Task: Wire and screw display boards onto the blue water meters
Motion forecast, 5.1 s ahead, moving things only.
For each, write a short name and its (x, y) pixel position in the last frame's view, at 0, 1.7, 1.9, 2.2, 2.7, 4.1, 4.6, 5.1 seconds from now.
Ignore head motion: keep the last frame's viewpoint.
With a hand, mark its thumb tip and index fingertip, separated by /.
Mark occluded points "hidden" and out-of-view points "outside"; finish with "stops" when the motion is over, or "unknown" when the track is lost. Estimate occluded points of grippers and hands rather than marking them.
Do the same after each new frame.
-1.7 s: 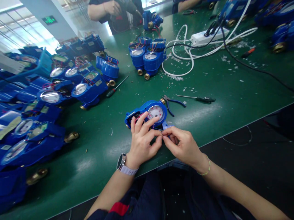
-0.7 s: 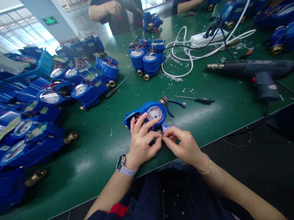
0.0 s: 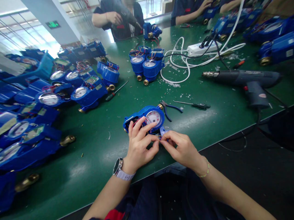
blue water meter with open wiring compartment: (145, 120) hidden (143, 112) (144, 110) (144, 111) stops
small blue display board with wires: (164, 134) hidden (163, 128) (157, 124) (160, 124) (161, 126) stops
right hand: (162, 141)/(162, 145) (157, 126)/(156, 123) (158, 130)/(156, 126) (159, 126)/(157, 127) (160, 128)/(157, 131) (161, 134)/(156, 132) (160, 131)/(158, 133) (160, 132)/(156, 134)

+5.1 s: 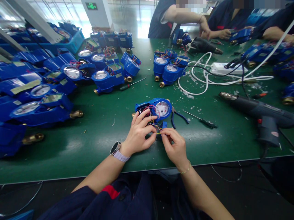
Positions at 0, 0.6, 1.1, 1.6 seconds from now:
right hand: (163, 134)/(159, 135) (163, 135)/(160, 136) (186, 129)/(185, 123) (266, 129)/(276, 131)

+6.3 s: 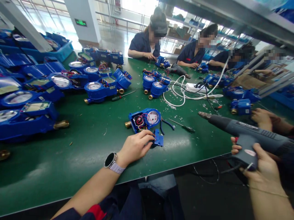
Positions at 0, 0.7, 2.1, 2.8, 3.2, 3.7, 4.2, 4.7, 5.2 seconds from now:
dark gray heat gun: (248, 134) hidden (219, 124) stops

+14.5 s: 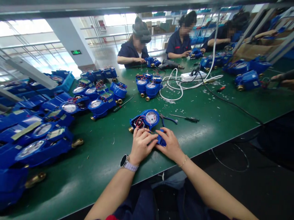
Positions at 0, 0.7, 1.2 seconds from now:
left hand: (156, 139)/(157, 137) (154, 141)/(159, 135) (153, 145)/(154, 141)
right hand: (155, 143)/(156, 131) (158, 144)/(157, 135) (158, 144)/(158, 137)

